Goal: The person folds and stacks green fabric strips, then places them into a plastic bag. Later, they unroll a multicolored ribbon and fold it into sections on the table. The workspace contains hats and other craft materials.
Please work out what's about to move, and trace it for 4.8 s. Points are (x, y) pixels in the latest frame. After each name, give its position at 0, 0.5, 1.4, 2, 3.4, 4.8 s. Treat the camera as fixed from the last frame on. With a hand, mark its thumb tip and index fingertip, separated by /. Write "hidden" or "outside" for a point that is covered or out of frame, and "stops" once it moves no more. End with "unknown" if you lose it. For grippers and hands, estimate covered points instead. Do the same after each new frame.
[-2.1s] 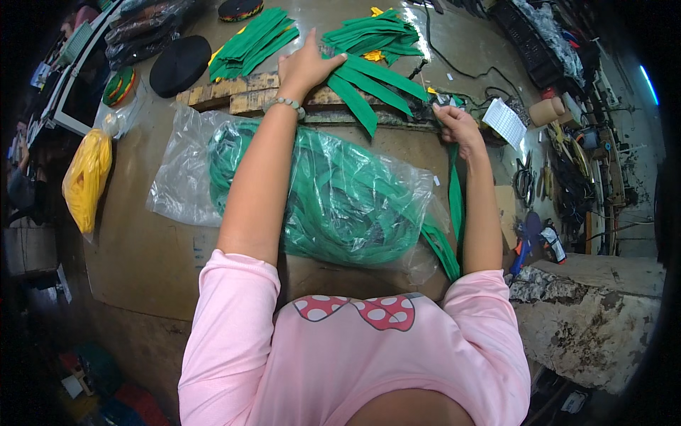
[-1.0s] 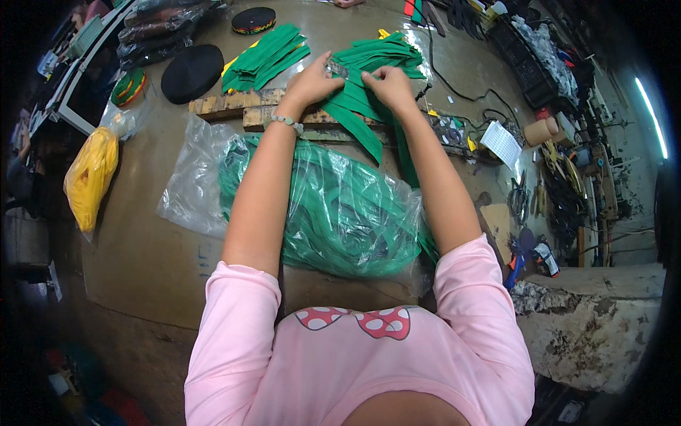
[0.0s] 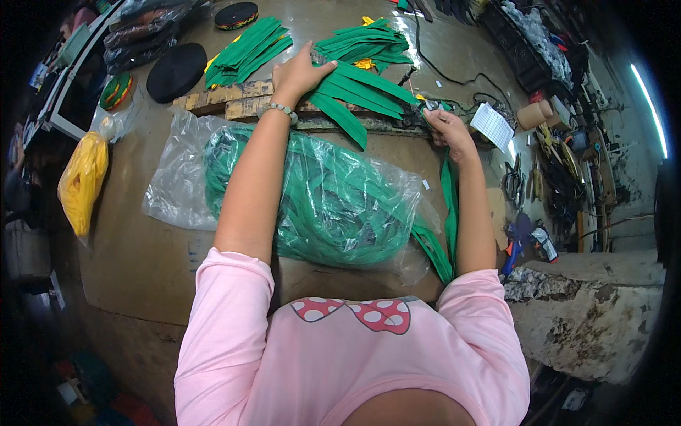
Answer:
long green fabric strip: (448, 186) (449, 189) (453, 187) (391, 137) (448, 179) (388, 141)
bunch of short green fabric strips: (364, 91) (365, 89) (362, 90) (342, 93) (358, 93) (339, 93)
right hand: (425, 112)/(427, 122) (423, 114)/(425, 123) (440, 105)/(442, 115) (340, 65)/(357, 69) (421, 112)/(424, 124) (334, 65)/(351, 67)

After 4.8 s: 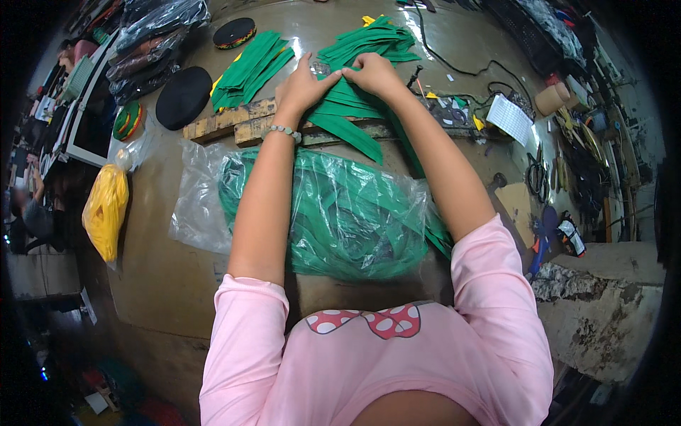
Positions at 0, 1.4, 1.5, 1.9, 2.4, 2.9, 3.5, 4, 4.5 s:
long green fabric strip: (404, 144) (469, 194) (468, 194) (468, 193) (436, 157) (414, 141) (465, 202) stops
bunch of short green fabric strips: (349, 100) (372, 98) (372, 98) (371, 98) (364, 99) (357, 100) (369, 99) stops
right hand: (339, 72)/(358, 71) (434, 111)/(445, 125) (434, 111)/(441, 125) (435, 113)/(442, 126) (377, 55)/(384, 57) (351, 69)/(365, 75) (439, 111)/(446, 121) (438, 112)/(446, 124) (435, 113)/(441, 124)

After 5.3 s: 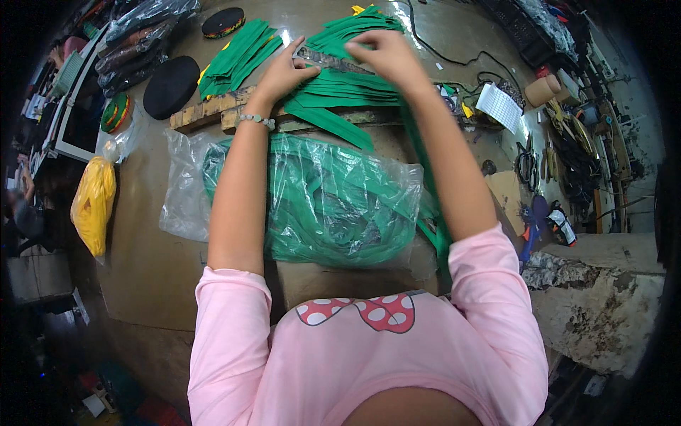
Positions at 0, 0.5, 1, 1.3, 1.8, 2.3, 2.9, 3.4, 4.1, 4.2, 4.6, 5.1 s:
long green fabric strip: (415, 144) (441, 158) (463, 166) (460, 169) (448, 178) (438, 169) (452, 168) (373, 185) (365, 190) stops
small metal wrench: hidden hidden hidden hidden hidden hidden hidden hidden (448, 94) (441, 92) (431, 85) (422, 84)
bunch of short green fabric strips: (343, 89) (350, 90) (351, 94) (350, 95) (355, 92) (351, 88) (363, 91) stops
left hand: (317, 71)/(302, 40) (328, 61)/(295, 45) (326, 61)/(289, 43) (323, 59)/(292, 44) (318, 60)/(286, 41) (313, 58)/(286, 39) (308, 48)/(281, 21) (326, 107)/(346, 117) (342, 139)/(354, 152) stops
right hand: (346, 49)/(352, 44) (380, 53)/(393, 53) (432, 93)/(440, 107) (428, 96)/(436, 108) (422, 97)/(424, 109) (420, 97)/(424, 107) (460, 71)/(449, 74) (533, 165)/(540, 168) (456, 90)/(454, 86) (449, 86)/(447, 81) (433, 76)/(438, 74) (425, 76)/(432, 76)

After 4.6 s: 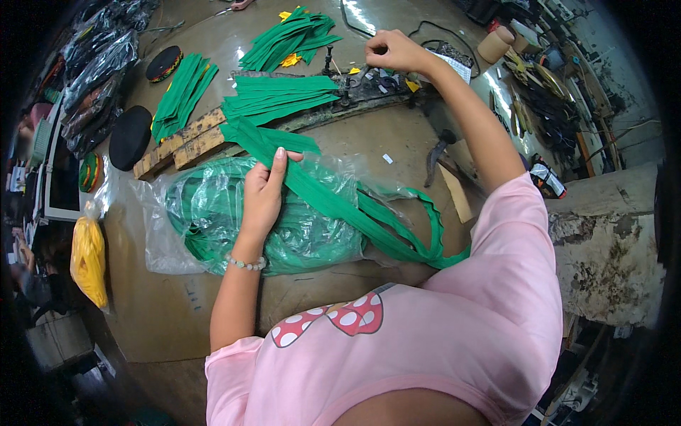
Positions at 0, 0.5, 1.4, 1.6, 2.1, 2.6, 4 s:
long green fabric strip: (314, 192) (312, 192) (312, 196) (312, 197) (313, 197) (316, 194) (361, 177)
small metal wrench: (364, 70) (354, 72) (343, 73) (342, 73) (348, 72) (349, 72) (452, 128)
left hand: (282, 151)/(299, 160) (281, 152)/(298, 161) (279, 153)/(295, 162) (279, 153)/(295, 162) (280, 153)/(296, 160) (282, 152)/(299, 158) (277, 117)/(285, 89)
right hand: (367, 60)/(373, 57) (358, 62)/(367, 60) (347, 65)/(360, 59) (348, 66)/(362, 64) (348, 62)/(370, 71) (353, 61)/(377, 71) (301, 147)/(310, 123)

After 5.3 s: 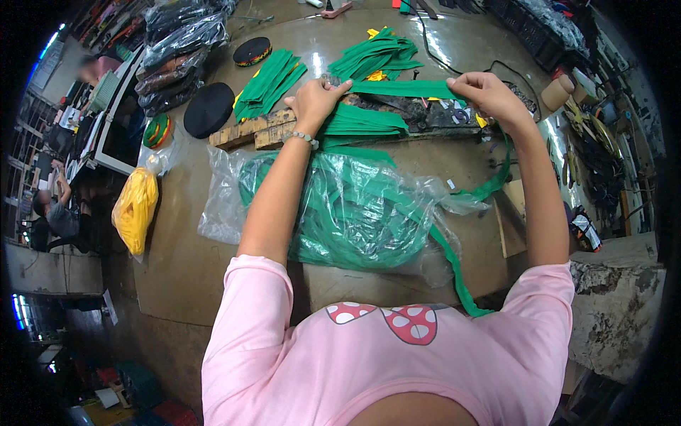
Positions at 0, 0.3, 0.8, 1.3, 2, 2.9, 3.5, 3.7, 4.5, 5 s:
long green fabric strip: (426, 89) (429, 89) (422, 103) (434, 111) (385, 76) (440, 101) (467, 163) (466, 165) (488, 182) (394, 118)
right hand: (451, 88)/(458, 99) (445, 86)/(454, 95) (446, 108)/(454, 119) (442, 115)/(448, 124) (396, 79)/(399, 78) (443, 95)/(449, 106) (442, 113)/(446, 122) (443, 114)/(448, 122) (531, 97)/(517, 97) (356, 86)/(369, 85)

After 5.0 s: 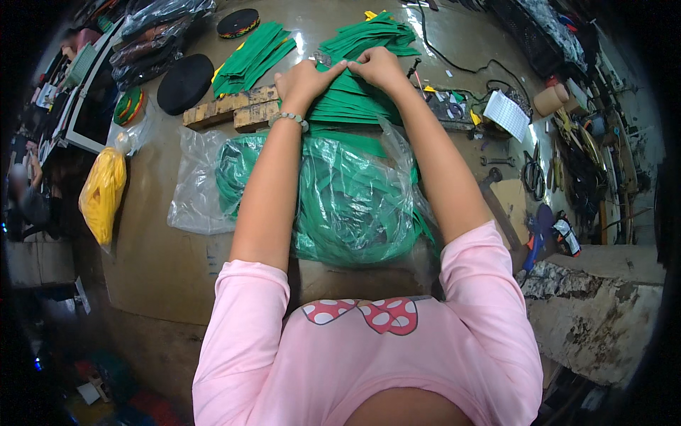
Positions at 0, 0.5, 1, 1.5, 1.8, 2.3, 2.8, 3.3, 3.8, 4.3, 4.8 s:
long green fabric strip: (385, 104) (413, 109) (422, 90) (425, 87) (423, 85) (421, 85) (419, 90) (435, 103) (433, 107) (462, 106) (453, 133)
clear plastic bag of green strips: (319, 197) (328, 197) (344, 189) (344, 189) (343, 188) (344, 188) (342, 191) (341, 193) (342, 194) (344, 190) (343, 188)
bunch of short green fabric strips: (349, 104) (352, 100) (354, 101) (355, 100) (355, 100) (354, 100) (353, 100) (354, 98) (356, 97) (351, 98) (365, 101)
right hand: (348, 67)/(361, 67) (437, 125)/(433, 139) (458, 93)/(454, 105) (447, 93)/(449, 105) (457, 88)/(454, 97) (451, 86)/(446, 91) (448, 93)/(450, 103) (440, 104)/(443, 113) (437, 108)/(437, 115) (471, 119)/(467, 112) (461, 145)/(459, 141)

